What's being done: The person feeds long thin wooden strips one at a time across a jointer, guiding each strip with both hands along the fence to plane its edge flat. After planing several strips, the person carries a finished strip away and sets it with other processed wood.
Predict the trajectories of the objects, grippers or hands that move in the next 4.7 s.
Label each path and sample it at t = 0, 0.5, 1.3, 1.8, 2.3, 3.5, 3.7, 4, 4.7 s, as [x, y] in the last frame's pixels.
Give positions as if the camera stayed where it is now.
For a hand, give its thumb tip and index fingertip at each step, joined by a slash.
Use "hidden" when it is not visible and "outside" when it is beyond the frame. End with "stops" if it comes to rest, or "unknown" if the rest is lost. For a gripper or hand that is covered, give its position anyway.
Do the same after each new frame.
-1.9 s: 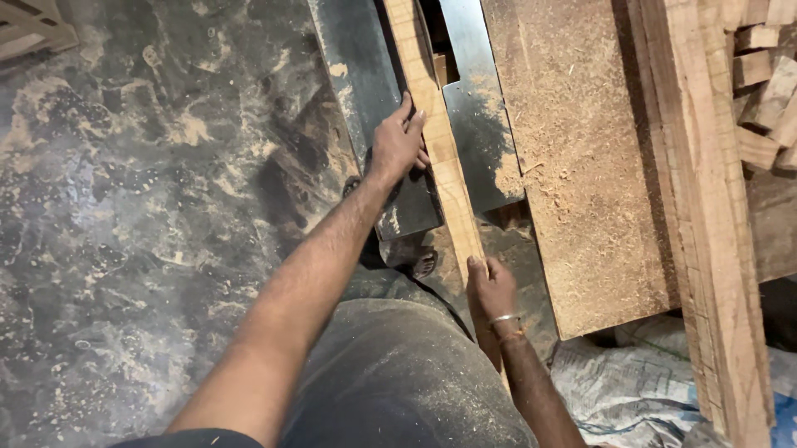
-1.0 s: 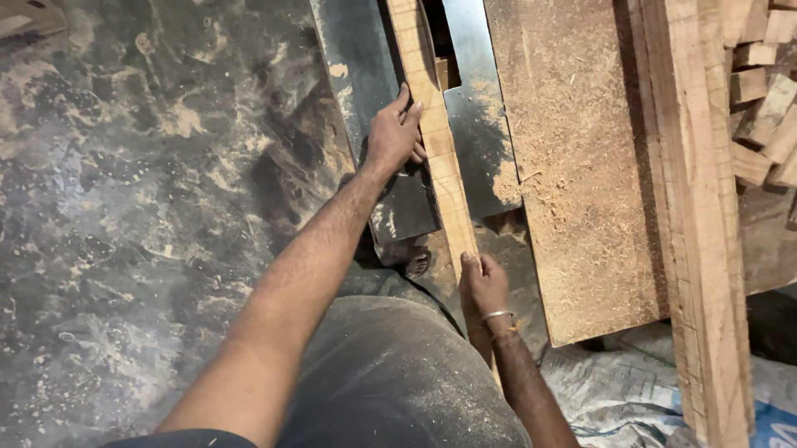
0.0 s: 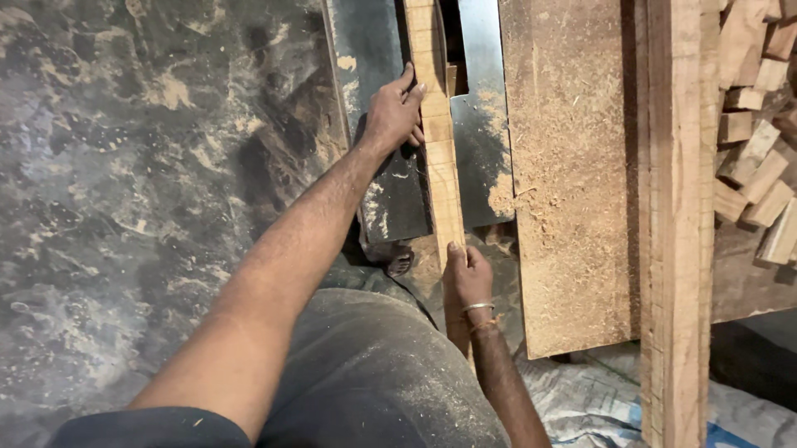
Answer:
long thin wooden strip: [441, 162] [440, 153] [439, 148] [438, 167] [439, 192] [439, 184] [438, 183] [438, 188] [440, 205]
left hand: [424, 88]/[413, 63] [422, 74]/[413, 49] [418, 58]/[410, 33] [427, 131]/[403, 93] [424, 147]/[408, 112] [422, 115]/[405, 79] [421, 110]/[404, 74] [420, 103]/[403, 69] [422, 130]/[405, 95]
right hand: [455, 245]/[451, 255] [454, 235]/[451, 244] [453, 223]/[454, 246] [448, 221]/[447, 243] [450, 305]/[442, 314] [448, 282]/[441, 295] [448, 278]/[440, 288] [448, 272]/[441, 284] [449, 293]/[441, 302]

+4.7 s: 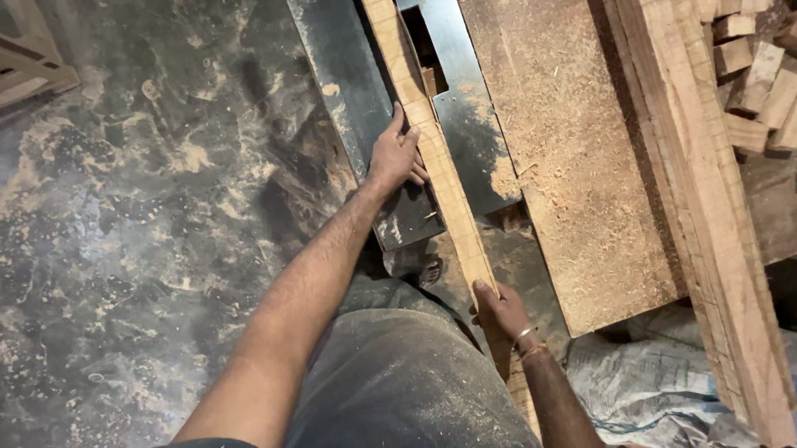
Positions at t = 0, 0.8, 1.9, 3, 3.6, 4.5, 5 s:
long thin wooden strip: [451, 199] [446, 183] [443, 165] [438, 152] [437, 153] [445, 180] [442, 173]
left hand: [417, 131]/[395, 104] [409, 105]/[387, 79] [402, 82]/[381, 55] [394, 60]/[372, 33] [388, 45]/[367, 18] [418, 129]/[391, 95] [413, 117]/[385, 84]
right hand: [479, 283]/[475, 295] [473, 262]/[468, 276] [469, 242]/[465, 255] [463, 224]/[461, 239] [456, 210]/[455, 234] [471, 244]/[469, 252] [466, 231]/[467, 246]

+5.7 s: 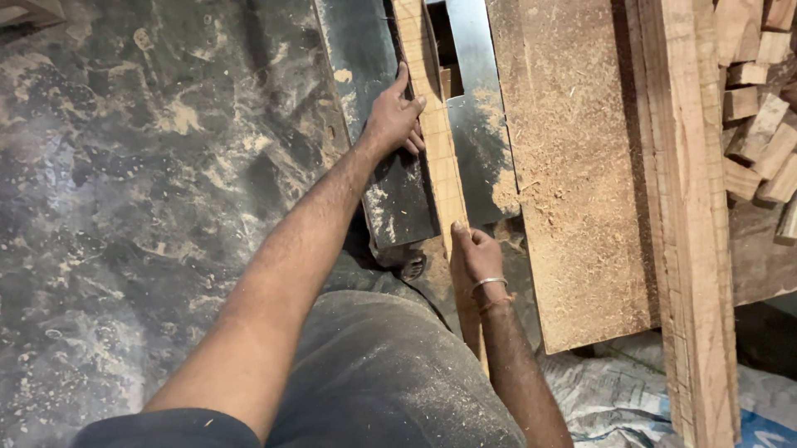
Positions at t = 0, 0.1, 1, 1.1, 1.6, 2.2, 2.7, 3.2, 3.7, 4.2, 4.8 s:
left hand: [422, 101]/[399, 63] [422, 97]/[398, 60] [422, 112]/[401, 78] [430, 134]/[403, 91] [429, 130]/[401, 90] [429, 116]/[400, 77] [426, 103]/[397, 63] [423, 90]/[393, 51] [420, 77]/[392, 37] [417, 69]/[389, 27] [414, 58]/[387, 17]
right hand: [459, 225]/[456, 242] [458, 224]/[458, 246] [457, 213]/[462, 241] [456, 212]/[462, 242] [465, 291]/[459, 301] [466, 282]/[457, 294] [465, 272]/[456, 282] [462, 260]/[453, 274] [460, 251]/[451, 263] [458, 243]/[450, 255] [458, 234]/[449, 248]

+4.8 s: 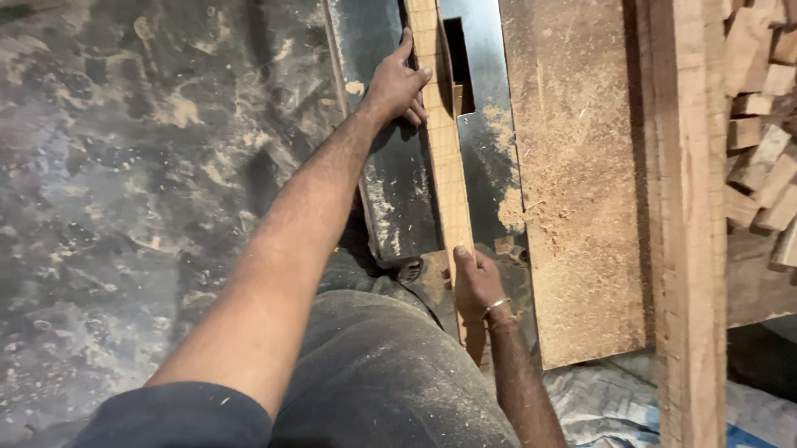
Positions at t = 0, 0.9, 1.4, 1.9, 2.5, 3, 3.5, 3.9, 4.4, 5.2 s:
left hand: [428, 72]/[402, 29] [435, 151]/[413, 111] [435, 148]/[412, 109] [435, 137]/[413, 98] [434, 130]/[409, 91] [433, 120]/[409, 82] [433, 113]/[409, 75] [435, 136]/[412, 97] [432, 121]/[410, 83] [429, 96]/[406, 58]
right hand: [461, 249]/[451, 261] [457, 244]/[449, 249] [461, 306]/[456, 310] [462, 298]/[457, 306] [461, 291]/[456, 299] [459, 285]/[455, 296] [459, 279]/[455, 289] [461, 296]/[456, 303] [458, 286]/[453, 291] [457, 266]/[453, 278]

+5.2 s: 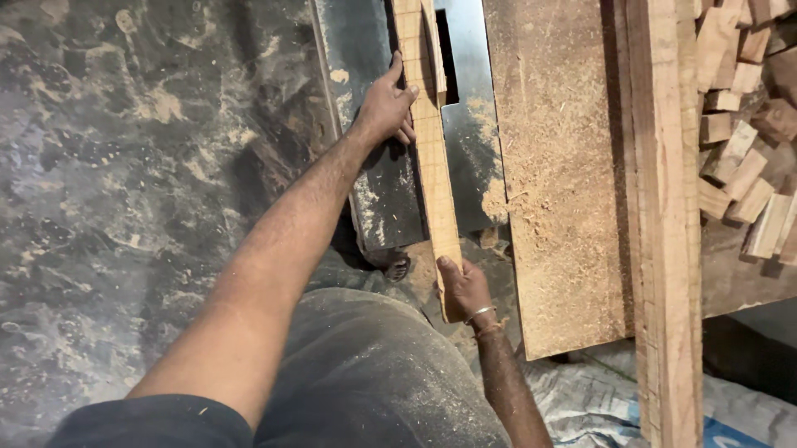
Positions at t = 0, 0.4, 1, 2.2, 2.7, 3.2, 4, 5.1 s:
long thin wooden strip: [432, 161] [432, 153] [430, 146] [427, 127] [422, 110] [425, 133] [431, 158] [428, 139]
left hand: [415, 90]/[392, 52] [415, 80]/[391, 42] [412, 66]/[390, 28] [406, 36]/outside [403, 51]/[389, 17] [418, 133]/[396, 89] [416, 124]/[396, 81] [417, 104]/[394, 61]
right hand: [443, 259]/[440, 272] [443, 251]/[438, 262] [441, 239]/[438, 253] [436, 215]/[445, 256] [433, 209]/[438, 254] [437, 228]/[472, 234] [432, 279]/[439, 252] [436, 259]/[435, 234]

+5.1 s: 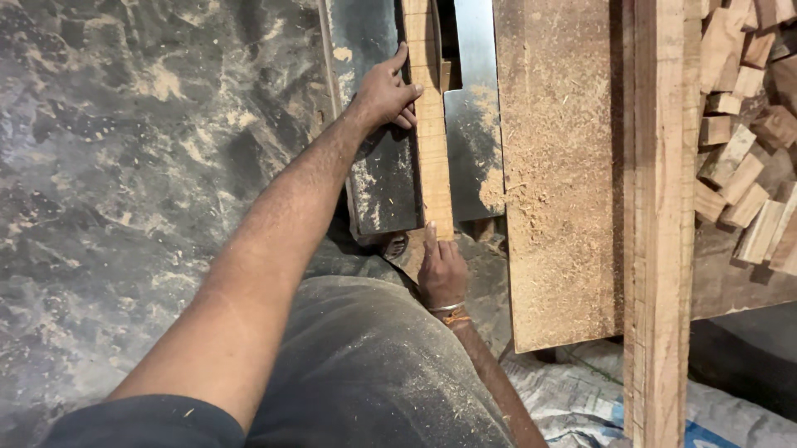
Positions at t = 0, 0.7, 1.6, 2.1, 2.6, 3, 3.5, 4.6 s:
long thin wooden strip: [430, 124] [430, 119] [426, 110] [426, 102] [423, 92] [418, 83] [415, 67] [415, 50]
left hand: [420, 89]/[399, 43] [420, 78]/[400, 30] [416, 63]/[395, 16] [414, 54]/[396, 4] [412, 45]/outside [409, 39]/outside [411, 27]/outside [405, 0]/outside
right hand: [431, 247]/[432, 221] [435, 242]/[433, 211] [433, 231]/[430, 197] [427, 221]/[427, 189] [418, 210]/[424, 182] [412, 206]/[420, 178] [411, 198]/[418, 169] [405, 179]/[416, 147]

